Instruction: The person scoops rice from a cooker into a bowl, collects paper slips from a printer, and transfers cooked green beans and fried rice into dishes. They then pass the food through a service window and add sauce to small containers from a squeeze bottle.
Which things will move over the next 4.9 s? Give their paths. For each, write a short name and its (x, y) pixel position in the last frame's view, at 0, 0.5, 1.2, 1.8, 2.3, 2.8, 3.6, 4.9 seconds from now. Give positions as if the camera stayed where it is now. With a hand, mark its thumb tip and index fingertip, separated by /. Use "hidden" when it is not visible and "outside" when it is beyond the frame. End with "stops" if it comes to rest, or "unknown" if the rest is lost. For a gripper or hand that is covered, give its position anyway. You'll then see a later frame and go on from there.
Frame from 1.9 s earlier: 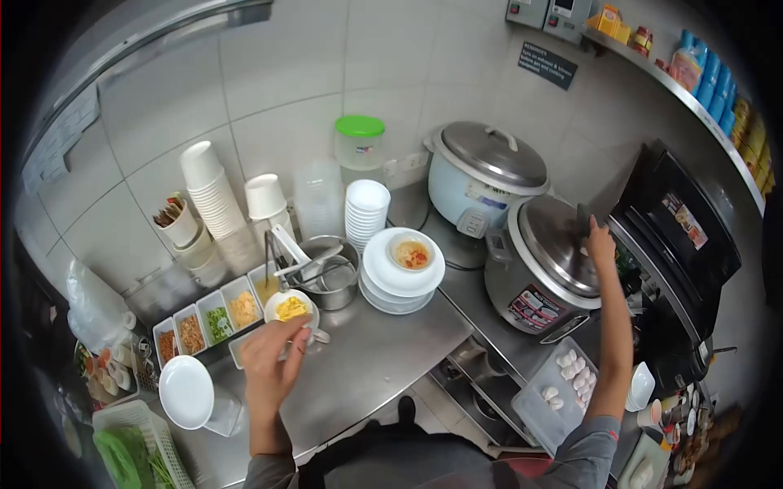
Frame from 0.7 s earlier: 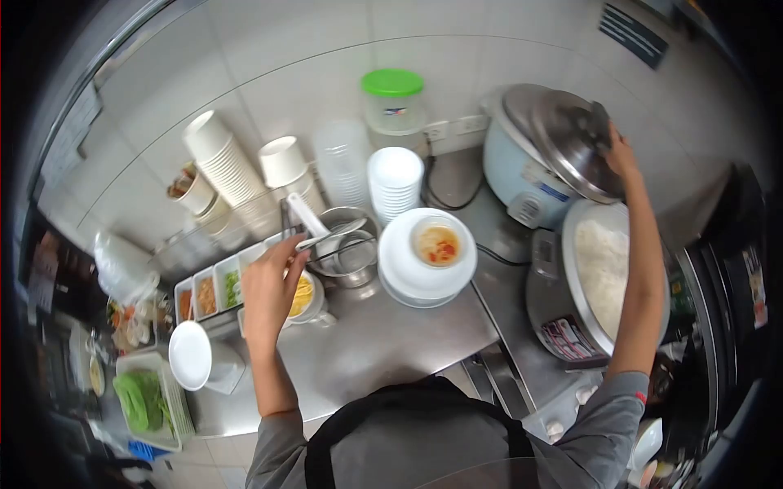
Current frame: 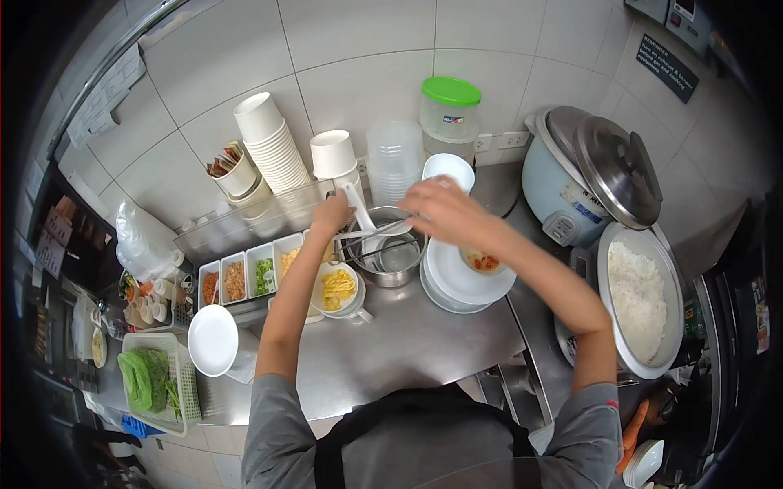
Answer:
white slotted rice paddle: (361, 214) (365, 190) (594, 248) (670, 287) (671, 270) (655, 283) (639, 255) (668, 300)
left hand: (353, 214)/(340, 199) (363, 166)/(351, 144) (564, 349)/(594, 356) (607, 351)/(598, 284) (605, 349)/(595, 286) stops
right hand: (411, 224)/(403, 208) (410, 233)/(404, 222) (590, 277)/(574, 268) (669, 287)/(670, 288) (672, 267)/(670, 264) (653, 286)/(654, 285) (637, 267)/(639, 266) (664, 297)/(665, 300)

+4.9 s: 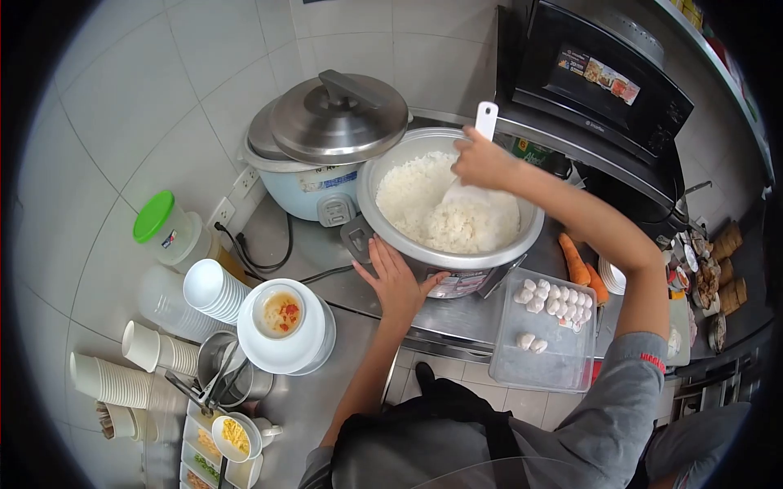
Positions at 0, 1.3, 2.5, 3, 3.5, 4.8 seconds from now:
white slotted rice paddle: (476, 169) (480, 170) (471, 162) (461, 145) (475, 162) (201, 319)
right hand: (465, 175)/(470, 175) (482, 155)/(484, 150) (468, 165)/(473, 163) (454, 137)/(459, 135) (474, 166)/(473, 162) (190, 337)/(185, 333)

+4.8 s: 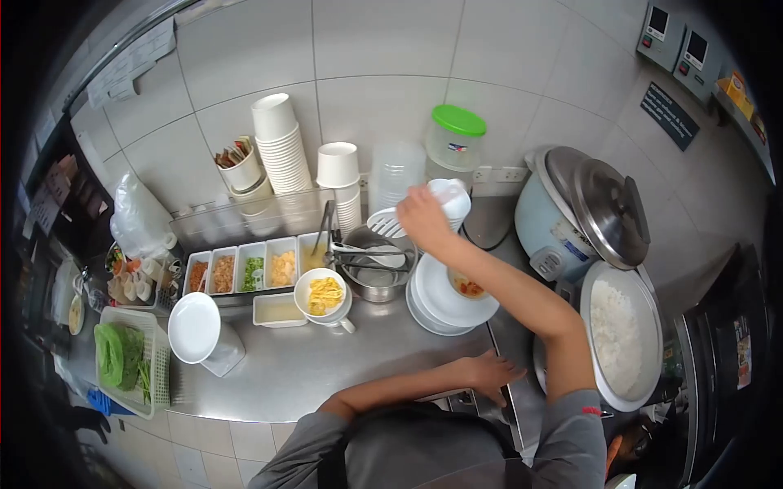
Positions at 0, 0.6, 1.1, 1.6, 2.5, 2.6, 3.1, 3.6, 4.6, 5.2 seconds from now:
white slotted rice paddle: (411, 213) (370, 218) stops
white solid rice scoop: (376, 254) (376, 254) (376, 254) (377, 245) (628, 327) (632, 343) (606, 363) (648, 338) (614, 374) (644, 336)
small white bowl: (450, 202) (450, 202) (450, 202) (450, 202) (443, 197) (445, 191) (548, 210) (616, 302) (628, 316) (627, 334)
left hand: (498, 408)/(521, 372) (343, 247)/(334, 239) (359, 240)/(359, 232) (419, 305)/(423, 297) (420, 185)/(419, 180) (421, 178)/(420, 171) (534, 233)/(545, 219) (617, 282)/(621, 289) (634, 290)/(636, 301) (641, 313)/(634, 313)
right hand: (408, 214)/(406, 207) (376, 209)/(372, 205) (436, 202)/(430, 188) (394, 263)/(394, 272) (654, 347)/(654, 343) (653, 357)/(654, 355) (623, 372)/(623, 371) (665, 348)/(661, 350) (631, 381)/(631, 378) (656, 356)/(656, 350)

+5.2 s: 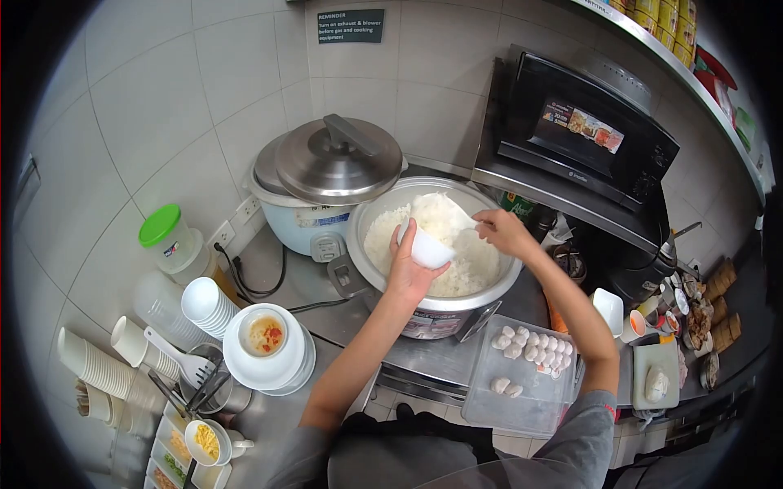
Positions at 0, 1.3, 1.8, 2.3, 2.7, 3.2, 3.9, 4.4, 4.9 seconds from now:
white solid rice scoop: (459, 218) (453, 265) (437, 231) (438, 218) (454, 228) (448, 249) (459, 224) (439, 226) (436, 231)
small white bowl: (425, 243) (380, 236) (420, 231) (411, 238) (403, 233) (399, 234) (403, 245) stops
left hand: (408, 222)/(412, 222) (346, 219)/(372, 217) (389, 208)/(416, 210) (381, 213)/(406, 214) (366, 216)/(395, 211) (366, 216)/(390, 215) (381, 222)/(396, 220) (388, 222)/(406, 218) (385, 225)/(403, 220)
right hand: (478, 228)/(474, 223) (464, 267)/(461, 266) (471, 259)/(455, 233) (479, 243)/(458, 221) (471, 244)/(462, 224) (465, 247)/(460, 246) (481, 228)/(478, 227) (469, 271)/(458, 237) (479, 266)/(466, 239)

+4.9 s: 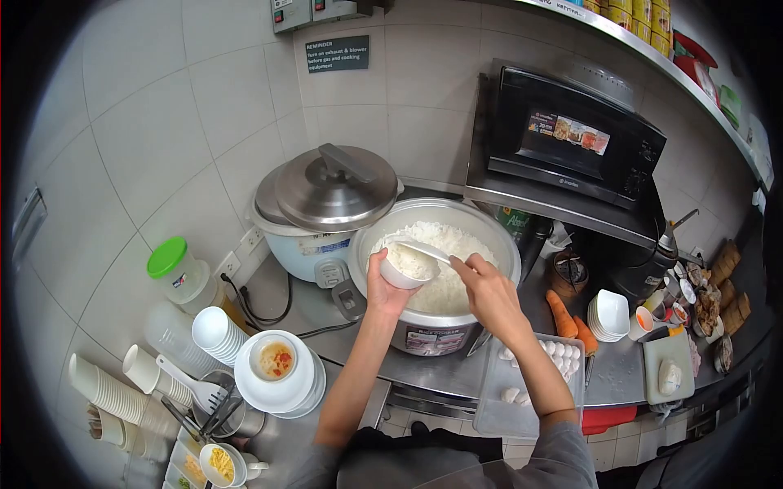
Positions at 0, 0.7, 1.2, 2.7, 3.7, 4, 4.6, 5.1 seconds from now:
white solid rice scoop: (431, 251) (420, 248) (438, 235) (466, 228) (441, 242) (462, 249) (458, 252) (411, 278)
small white bowl: (409, 265) (403, 259) (409, 260) (407, 253) (416, 249) (401, 247) (409, 257) (339, 306)
left hand: (383, 249)/(400, 243) (370, 242)/(398, 238) (373, 242)/(403, 239) (373, 249)/(404, 245) (391, 254)/(406, 240) (383, 247)/(396, 237) (389, 273)/(396, 247) (304, 330)/(331, 296)
right hand: (475, 281)/(460, 256) (462, 278)/(442, 254) (470, 259)/(452, 241) (481, 265)/(478, 244) (466, 277)/(461, 254) (496, 289)/(489, 265) (475, 288)/(474, 265) (439, 318)/(436, 291)

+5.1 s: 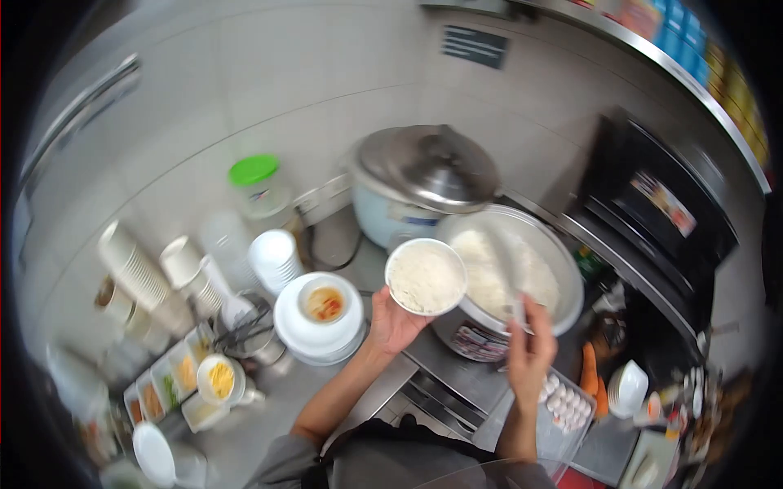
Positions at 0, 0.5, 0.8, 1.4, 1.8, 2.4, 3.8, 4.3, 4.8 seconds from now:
white solid rice scoop: (507, 275) (572, 262) (550, 244) (547, 242) (485, 249) (516, 266) (536, 246) (520, 279) (518, 302)
small white bowl: (426, 276) (319, 401) (309, 405) (307, 399) stops
small white bowl: (272, 251) (272, 251) (272, 251) (272, 251) (272, 251) (269, 226) (509, 246) (482, 245) (490, 249)
left hand: (385, 285)/(417, 264) (295, 392)/(315, 388) (288, 393)/(301, 394) (263, 306)/(253, 291) (258, 254)/(248, 251) (246, 227)/(242, 218) (488, 230)/(504, 233) (462, 230)/(478, 230) (472, 237)/(482, 233)
right hand: (515, 320)/(524, 295) (562, 307)/(573, 286) (543, 293)/(555, 271) (561, 258)/(560, 236) (499, 249)/(497, 245) (535, 271)/(533, 272) (552, 249)/(551, 243) (534, 281)/(531, 279) (533, 303)/(529, 300)

